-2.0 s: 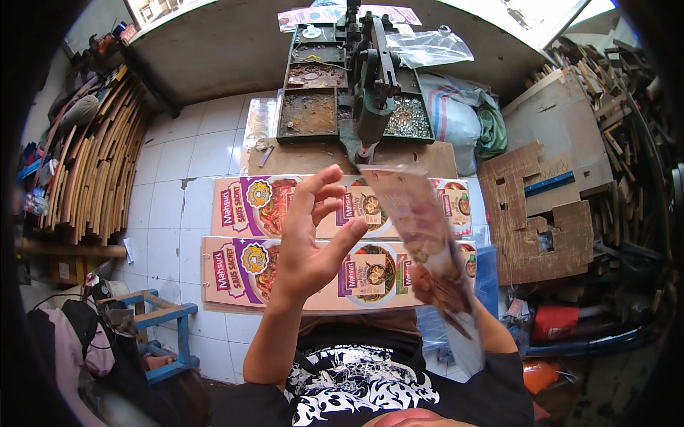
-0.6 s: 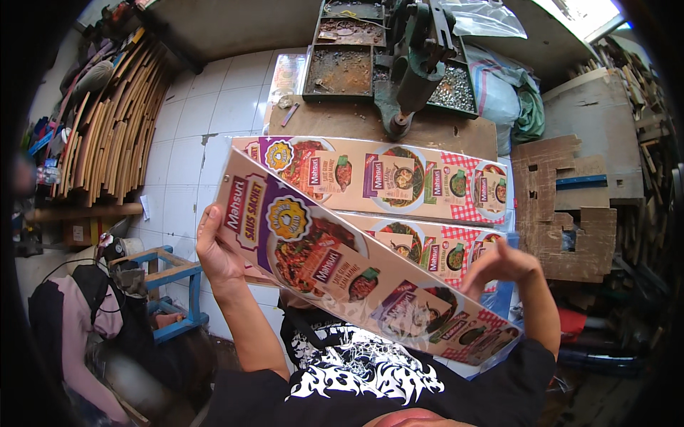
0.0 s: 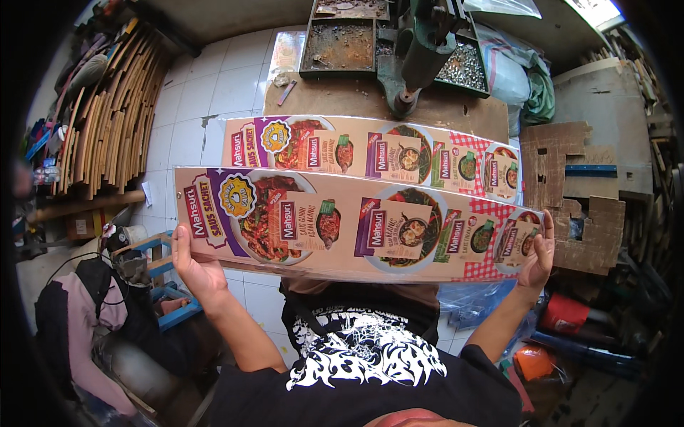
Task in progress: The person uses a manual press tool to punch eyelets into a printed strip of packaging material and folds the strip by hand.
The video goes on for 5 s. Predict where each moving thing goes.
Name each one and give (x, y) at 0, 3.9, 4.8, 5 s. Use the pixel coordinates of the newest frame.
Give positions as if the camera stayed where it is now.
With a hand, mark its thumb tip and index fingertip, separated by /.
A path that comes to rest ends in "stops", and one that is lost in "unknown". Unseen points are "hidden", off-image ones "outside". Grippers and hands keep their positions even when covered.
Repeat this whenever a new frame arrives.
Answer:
left hand: (178, 230)/(183, 217) outside (344, 213)/(338, 200) (345, 213)/(339, 201)
right hand: (540, 233)/(546, 209) (520, 203)/(514, 200) (520, 198)/(513, 201) (521, 195)/(515, 201)

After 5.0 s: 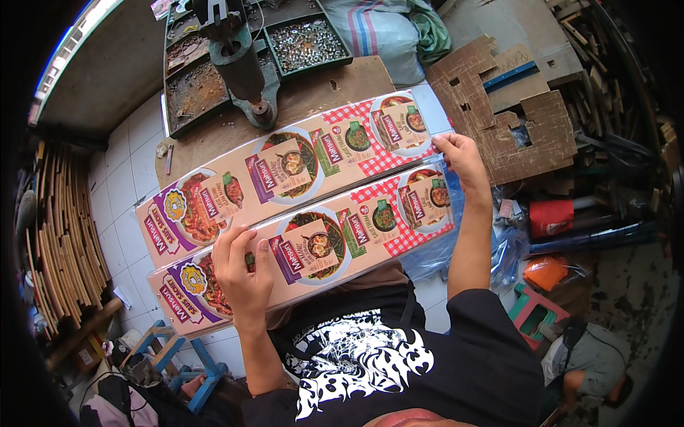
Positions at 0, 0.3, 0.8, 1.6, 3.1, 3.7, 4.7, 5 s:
printed Mahsuri packaging strip: (287, 167) (284, 166) (289, 165) (295, 155) (293, 158) (319, 177) (345, 205) (353, 214)
left hand: (261, 243)/(250, 235) (260, 243)/(251, 234) (265, 241)/(254, 234) (245, 246)/(236, 246) (196, 246)/(195, 244) (176, 262)/(175, 243) (179, 253)/(182, 241) (210, 267)/(203, 249)
right hand: (434, 136)/(432, 144) (432, 135)/(430, 143) (428, 119)/(422, 127) (459, 122)/(444, 109) (500, 185)/(492, 157) (500, 184)/(485, 164) (491, 168)/(475, 154) (494, 161)/(482, 149)

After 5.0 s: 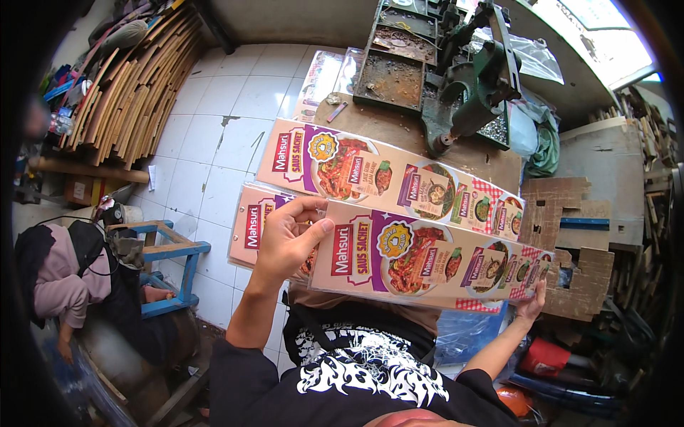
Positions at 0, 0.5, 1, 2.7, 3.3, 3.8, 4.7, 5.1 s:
left hand: (329, 223)/(328, 204) (326, 214)/(326, 199) (326, 213)/(328, 199) (338, 220)/(341, 214) (337, 229)/(331, 213) (337, 225)/(328, 205) (341, 226)/(333, 197) (344, 224)/(334, 193)
right hand: (543, 283)/(540, 269) (517, 232)/(523, 213) (433, 225)/(432, 213) (461, 238)/(459, 228) (441, 226)/(438, 217) (379, 118)/(379, 110) (368, 103)/(376, 100) (380, 175)/(372, 167)

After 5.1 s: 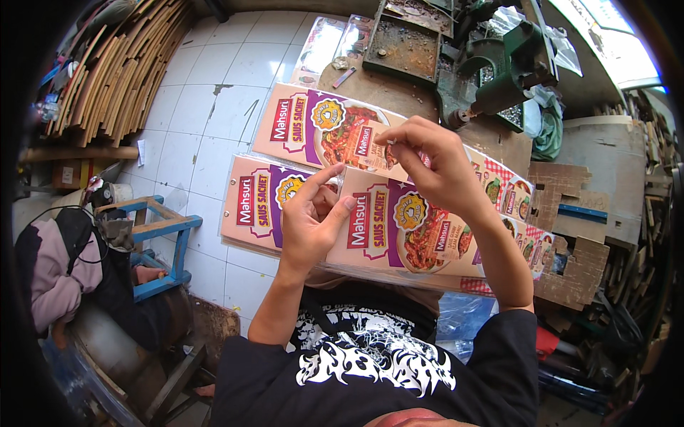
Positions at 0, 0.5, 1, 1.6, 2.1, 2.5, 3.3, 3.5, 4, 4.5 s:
printed Mahsuri packaging strip: (447, 235) (438, 239) (431, 240) stops
left hand: (351, 201)/(341, 166) (352, 206)/(341, 171) (352, 205)/(343, 173) (353, 205)/(344, 177) (354, 205)/(344, 178) (353, 205)/(343, 182) (349, 208)/(345, 190) (350, 208)/(346, 190) (346, 207)/(345, 191) (350, 202)/(342, 175)
right hand: (394, 149)/(386, 140) (383, 172)/(367, 164) (362, 180)/(357, 171) (357, 171)/(354, 159) (355, 171)/(353, 160) (353, 165)/(359, 167) (353, 173)/(352, 166) stops

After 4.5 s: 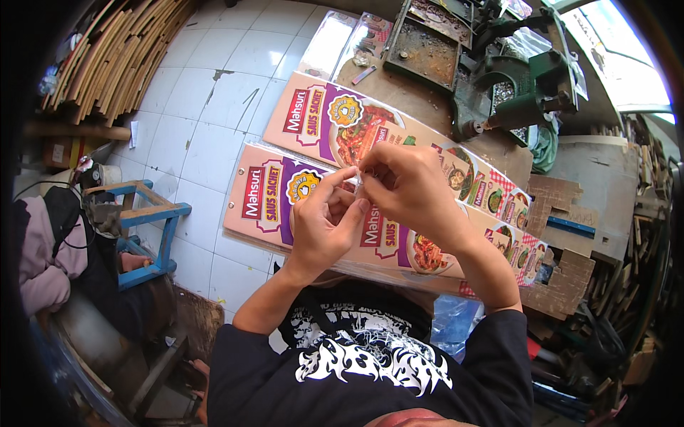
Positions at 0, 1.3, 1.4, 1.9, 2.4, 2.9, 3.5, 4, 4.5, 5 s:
printed Mahsuri packaging strip: (440, 248) (451, 238) (454, 240) (470, 264) (457, 287) (442, 284) (454, 290) (451, 288) (454, 302) (453, 296)
left hand: (362, 202)/(355, 174) (357, 200)/(352, 165) (357, 187)/(357, 159) (386, 191)/(386, 180) (410, 219)/(407, 203) (399, 255)/(408, 218) (411, 249)/(423, 214) (415, 242)/(424, 212) (418, 248)/(406, 240) (413, 241)/(408, 228)
right hand: (369, 173)/(370, 167) (464, 211)/(457, 207) (466, 212)/(461, 207) (489, 237)/(488, 226) (480, 273)/(482, 265) (464, 279)/(468, 269) (461, 221)/(466, 207) (456, 211)/(469, 206) (452, 238)/(474, 239) (444, 204)/(452, 200)

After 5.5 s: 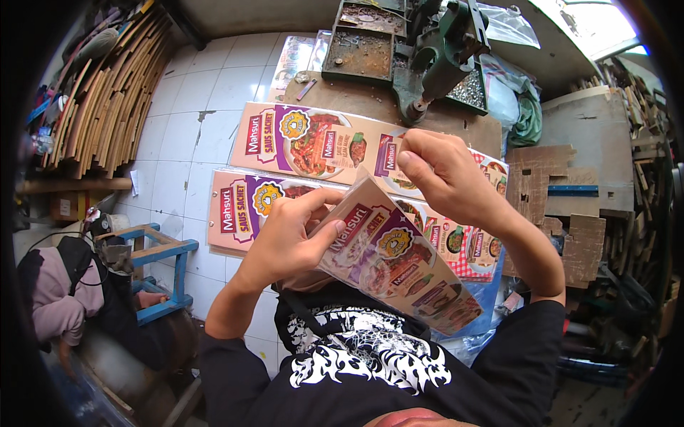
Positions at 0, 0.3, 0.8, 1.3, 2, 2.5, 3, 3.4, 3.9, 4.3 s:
left hand: (339, 224)/(343, 202) (333, 216)/(336, 195) (335, 183)/(332, 177) (325, 182)/(321, 178) (329, 178)/(332, 171) (317, 187)/(309, 181) (317, 187)/(310, 183) (312, 184)/(309, 180) (311, 186)/(304, 186) (304, 188)/(309, 183)
right hand: (403, 162)/(407, 158) (374, 207)/(374, 198) (357, 208)/(356, 201) (349, 203)/(348, 196) (337, 182)/(330, 179) (331, 188)/(326, 182) (332, 186)/(330, 191) (332, 189)/(330, 196) (330, 188)/(330, 198) (330, 187)/(325, 194)

